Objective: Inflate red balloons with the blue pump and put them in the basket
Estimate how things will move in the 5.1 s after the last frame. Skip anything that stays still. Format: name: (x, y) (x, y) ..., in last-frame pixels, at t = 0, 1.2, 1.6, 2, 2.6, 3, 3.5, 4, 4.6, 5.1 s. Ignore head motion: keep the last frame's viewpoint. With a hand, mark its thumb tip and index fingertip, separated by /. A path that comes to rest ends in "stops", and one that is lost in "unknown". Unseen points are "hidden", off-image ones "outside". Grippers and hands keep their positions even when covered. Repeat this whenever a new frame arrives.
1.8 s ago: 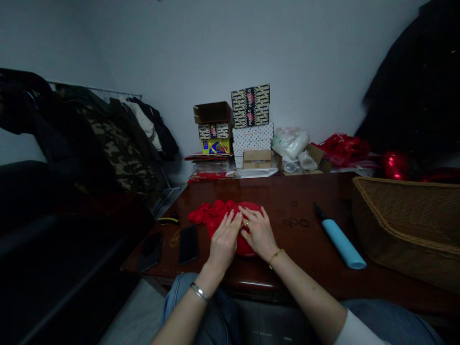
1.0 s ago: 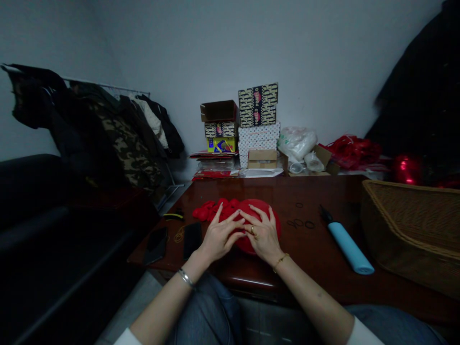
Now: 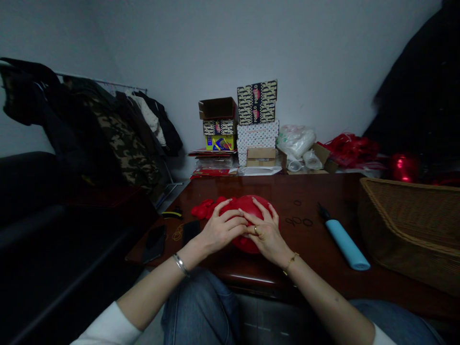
red balloon: (250, 224) (250, 232) (249, 233) (247, 240) (249, 241) (253, 242) (256, 243) (257, 244) (257, 240) (257, 235)
left hand: (243, 230)/(248, 230) (242, 235)/(242, 235) (241, 248)/(231, 254) (228, 227)/(239, 230) (252, 238)/(252, 227) (253, 237)/(253, 240) (252, 238)/(252, 240) (251, 232)/(251, 235) (250, 228)/(249, 229) (244, 232)/(245, 232)
right hand: (244, 232)/(241, 236) (249, 237)/(240, 239) (251, 234)/(242, 238) (250, 234)/(241, 231) (250, 233)/(244, 236) (260, 230)/(253, 215) (263, 231)/(255, 233) (266, 238)/(273, 245) (258, 219)/(258, 208) (248, 234)/(242, 232)

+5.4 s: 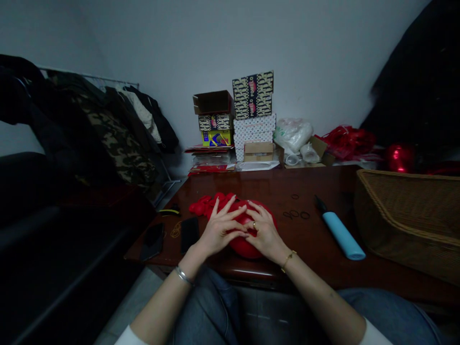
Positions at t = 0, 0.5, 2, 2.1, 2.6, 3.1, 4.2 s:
red balloon: (251, 229) (247, 229) (243, 233) (242, 235) (242, 242) (243, 243) (252, 239)
left hand: (243, 233)/(246, 231) (244, 235)/(245, 237) (245, 241)/(243, 239) (243, 237)/(241, 238) (238, 236)/(245, 240) (248, 230)/(246, 216) (250, 229)/(254, 228)
right hand: (242, 234)/(242, 233) (242, 240)/(242, 240) (243, 242)/(243, 245) (244, 242)/(244, 244) (250, 229)/(247, 229) (253, 230)/(244, 222) (260, 230)/(255, 226)

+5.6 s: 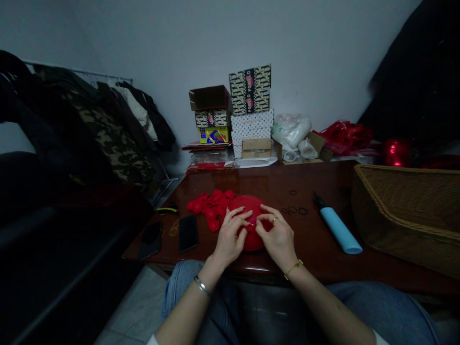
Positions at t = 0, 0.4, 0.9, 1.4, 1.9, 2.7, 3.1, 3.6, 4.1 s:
red balloon: (247, 223) (246, 223) (246, 225) (248, 225) (249, 226) (249, 225) (250, 226) (253, 226) (259, 213)
left hand: (245, 228)/(251, 228) (242, 222)/(244, 221) (239, 224)/(244, 220) (247, 237)/(238, 205) (251, 238)/(247, 212) (241, 225)/(243, 217) (247, 242)/(234, 205) (248, 255)/(237, 207) unknown
right hand: (260, 222)/(258, 220) (249, 231)/(253, 206) (245, 243)/(252, 203) (251, 252)/(254, 203) (258, 254)/(257, 205) (255, 251)/(256, 204) (261, 258)/(257, 204) (265, 254)/(259, 205) (273, 237)/(270, 198)

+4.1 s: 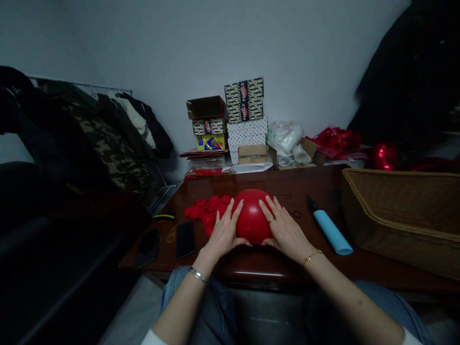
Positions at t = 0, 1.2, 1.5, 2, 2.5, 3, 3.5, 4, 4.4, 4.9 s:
red balloon: (253, 217) (336, 176) (363, 173) (397, 172) (413, 181) (420, 186) (410, 204) (403, 206) stops
right hand: (267, 240)/(262, 203) (351, 204)/(376, 164) (377, 202)/(414, 159) (406, 203)/outside (420, 212)/outside (423, 214)/outside unknown

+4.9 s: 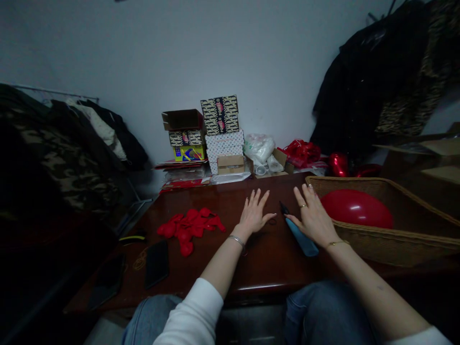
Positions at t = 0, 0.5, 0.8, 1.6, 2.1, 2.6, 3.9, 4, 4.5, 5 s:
blue hand pump: (300, 236) (300, 236) (300, 236) (300, 236) (302, 234) (303, 234) (253, 240) (253, 240) (253, 240) (251, 247)
right hand: (289, 213)/(297, 189) (260, 227)/(260, 206) (262, 233)/(262, 213) (263, 236)/(266, 220) (279, 231)/(284, 218) (289, 229)/(288, 218) (258, 247)/(246, 227) (259, 247)/(246, 227) (256, 248)/(247, 227) (247, 247)/(242, 226)

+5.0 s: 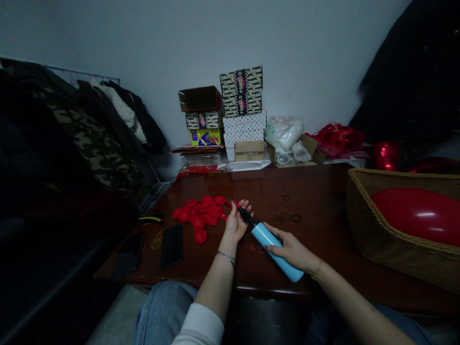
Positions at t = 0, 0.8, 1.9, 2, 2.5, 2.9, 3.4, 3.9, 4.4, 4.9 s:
red balloon: (234, 205) (231, 210) (214, 203) (207, 192) (218, 197) (219, 197) (210, 198) (219, 195) stops
blue hand pump: (273, 247) (272, 247) (261, 242) (262, 243) (259, 237) (254, 236) (271, 252) (260, 238) (266, 245) (271, 250)
left hand: (234, 203)/(243, 203) (236, 206)/(246, 205) (220, 197)/(224, 203) (217, 195)/(221, 201) (229, 198)/(233, 205) (230, 198)/(234, 206) (222, 197)/(225, 203) (232, 197)/(234, 205) stops
right hand: (268, 247)/(262, 221) (268, 248)/(262, 222) (269, 250)/(262, 230) (269, 251)/(264, 231) (263, 244)/(261, 225) (256, 246)/(257, 225) (278, 262)/(275, 241) (264, 245)/(265, 226) (273, 256)/(272, 235) (278, 260)/(277, 238)

